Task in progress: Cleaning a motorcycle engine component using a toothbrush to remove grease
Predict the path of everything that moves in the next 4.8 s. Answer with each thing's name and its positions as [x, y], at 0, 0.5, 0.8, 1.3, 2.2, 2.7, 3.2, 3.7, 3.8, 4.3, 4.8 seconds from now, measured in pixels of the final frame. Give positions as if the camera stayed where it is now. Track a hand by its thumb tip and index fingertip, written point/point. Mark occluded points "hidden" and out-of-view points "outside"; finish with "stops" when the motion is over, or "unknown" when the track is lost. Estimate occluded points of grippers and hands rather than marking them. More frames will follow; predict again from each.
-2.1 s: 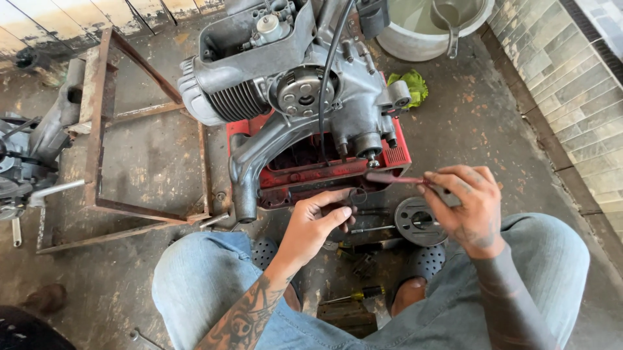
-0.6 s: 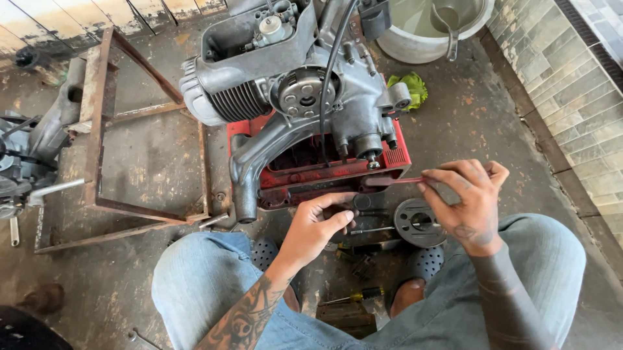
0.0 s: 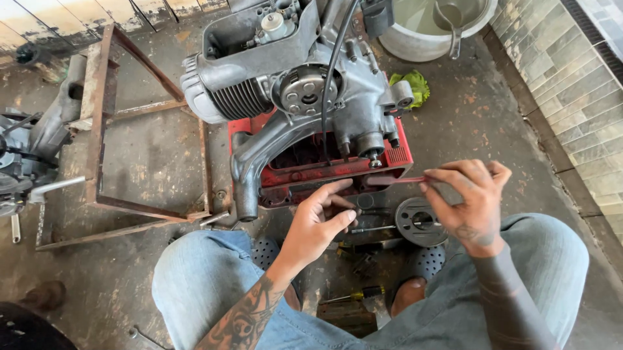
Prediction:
red toothbrush: [417, 179] [399, 199] [397, 199] [413, 188] [416, 184] [420, 180] [395, 200] [421, 181] [394, 203] [418, 180] [403, 192]
small greasy metal rings: [359, 206] [355, 204] [356, 200] [356, 194] [356, 195] [355, 191] [355, 196] stops
left hand: [351, 217]/[349, 183] [346, 218]/[346, 182] [349, 215]/[349, 184] [346, 214]/[347, 185] [345, 214]/[346, 187] [343, 211]/[344, 182] [342, 214]/[344, 189] [345, 217]/[343, 200] [346, 217]/[341, 199] [346, 214]/[338, 194] [346, 214]/[342, 193]
right hand: [420, 180]/[424, 174] [406, 202]/[406, 190] [404, 204]/[405, 192] [416, 193]/[422, 182] [420, 190]/[426, 178] [421, 187]/[428, 177] [401, 206]/[404, 193] [420, 190]/[427, 178] [397, 204]/[402, 197] [418, 182]/[424, 174] [403, 195]/[408, 187]

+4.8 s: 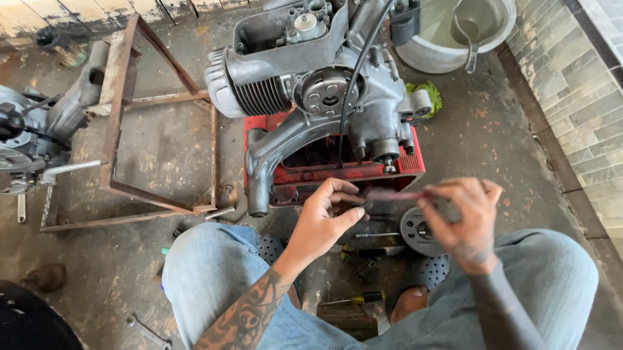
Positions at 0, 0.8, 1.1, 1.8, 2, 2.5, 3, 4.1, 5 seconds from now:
red toothbrush: [419, 195] [422, 198] [432, 192] [418, 204] [441, 185] [430, 190] [437, 188] [393, 203] [404, 201]
right hand: [419, 199]/[425, 190] [424, 204]/[433, 194] [430, 197]/[440, 188] [423, 211]/[428, 198] [441, 193]/[449, 182] [431, 194]/[436, 186] [438, 192]/[445, 184] [379, 222]/[380, 222] [414, 208]/[416, 198]

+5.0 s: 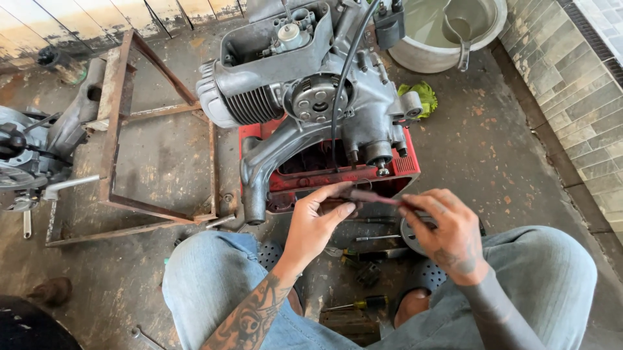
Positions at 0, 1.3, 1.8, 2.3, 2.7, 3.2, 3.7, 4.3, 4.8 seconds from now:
red toothbrush: [393, 202] [403, 198] [407, 193] [410, 191] [401, 198] [398, 199] [400, 196] [398, 198] [395, 202]
right hand: [404, 209]/[405, 199] [409, 201]/[411, 195] [414, 194]/[415, 190] [417, 195]/[420, 189] [406, 201]/[409, 196] [403, 201]/[406, 195] [406, 200]/[409, 194] [403, 204]/[406, 196] [400, 204]/[402, 198]

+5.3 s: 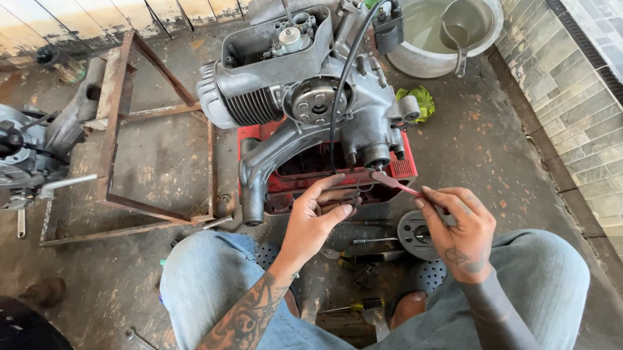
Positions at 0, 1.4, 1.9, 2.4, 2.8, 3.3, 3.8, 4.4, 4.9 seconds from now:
red toothbrush: [416, 193] [390, 208] [390, 212] [389, 209] [399, 202] [441, 175] [420, 196] [420, 209] [397, 223]
small greasy metal rings: [357, 192] [362, 192] [367, 191] [368, 193] [365, 192] [368, 196] [380, 201] [377, 200] [369, 206]
left hand: [348, 208]/[342, 175] [357, 215]/[352, 178] [357, 215]/[353, 178] [356, 212]/[353, 182] [351, 208]/[348, 180] [348, 209]/[345, 179] [357, 212]/[359, 190] [365, 214]/[359, 191] [375, 224]/[363, 184]
right hand: [419, 195]/[422, 192] [395, 211]/[396, 206] [395, 215]/[397, 208] [396, 212]/[397, 207] [407, 203]/[407, 197] [443, 183]/[442, 177] [395, 206]/[396, 202] [392, 206]/[393, 210] [370, 227]/[372, 223]

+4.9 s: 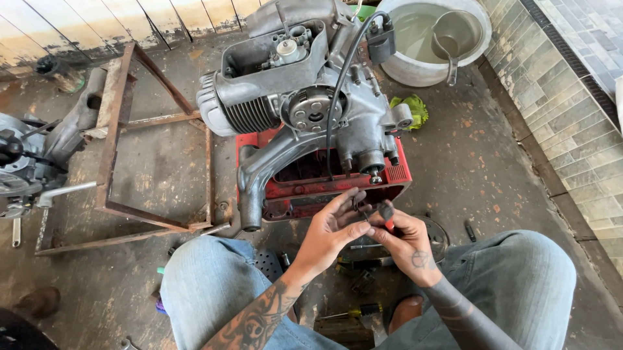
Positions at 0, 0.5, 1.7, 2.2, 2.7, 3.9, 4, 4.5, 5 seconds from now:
red toothbrush: [390, 227] [394, 202] [381, 202] [378, 206] [373, 217] [374, 211] [372, 217] [381, 205] [383, 206]
small greasy metal rings: [363, 210] [339, 197] [345, 197] [343, 196] [347, 189] [341, 191] [342, 187] [348, 200] [347, 200]
left hand: [369, 227]/[357, 188] [330, 209]/[344, 176] [342, 211]/[346, 178] [340, 209]/[341, 174] [342, 210]/[342, 177] [343, 212]/[336, 172] [345, 214]/[337, 175] [347, 215]/[349, 180] [347, 211]/[350, 178]
right hand: [365, 230]/[366, 227] [400, 215]/[379, 197] [391, 211]/[383, 197] [383, 213]/[377, 203] [382, 223]/[372, 214] [382, 218]/[374, 210] [378, 223]/[370, 212] [389, 211]/[382, 201] [388, 213]/[382, 201]

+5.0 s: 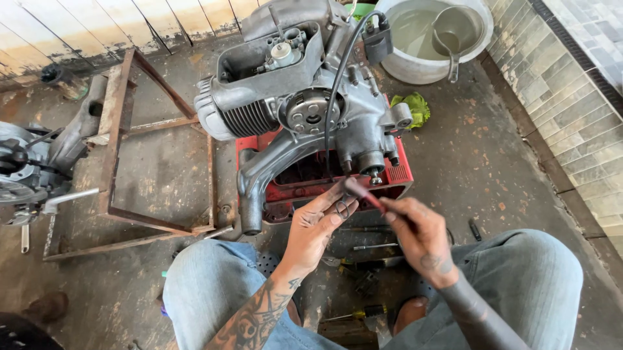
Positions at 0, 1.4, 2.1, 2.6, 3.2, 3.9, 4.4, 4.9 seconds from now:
small greasy metal rings: [345, 202] [341, 201] [345, 195] [341, 201] [342, 202] [350, 193] stops
left hand: [345, 213]/[347, 180] [339, 214]/[343, 183] [337, 211]/[344, 182] [338, 213]/[347, 181] [334, 216]/[346, 182] [333, 206]/[345, 182] [341, 206]/[338, 171] [344, 209]/[342, 174]

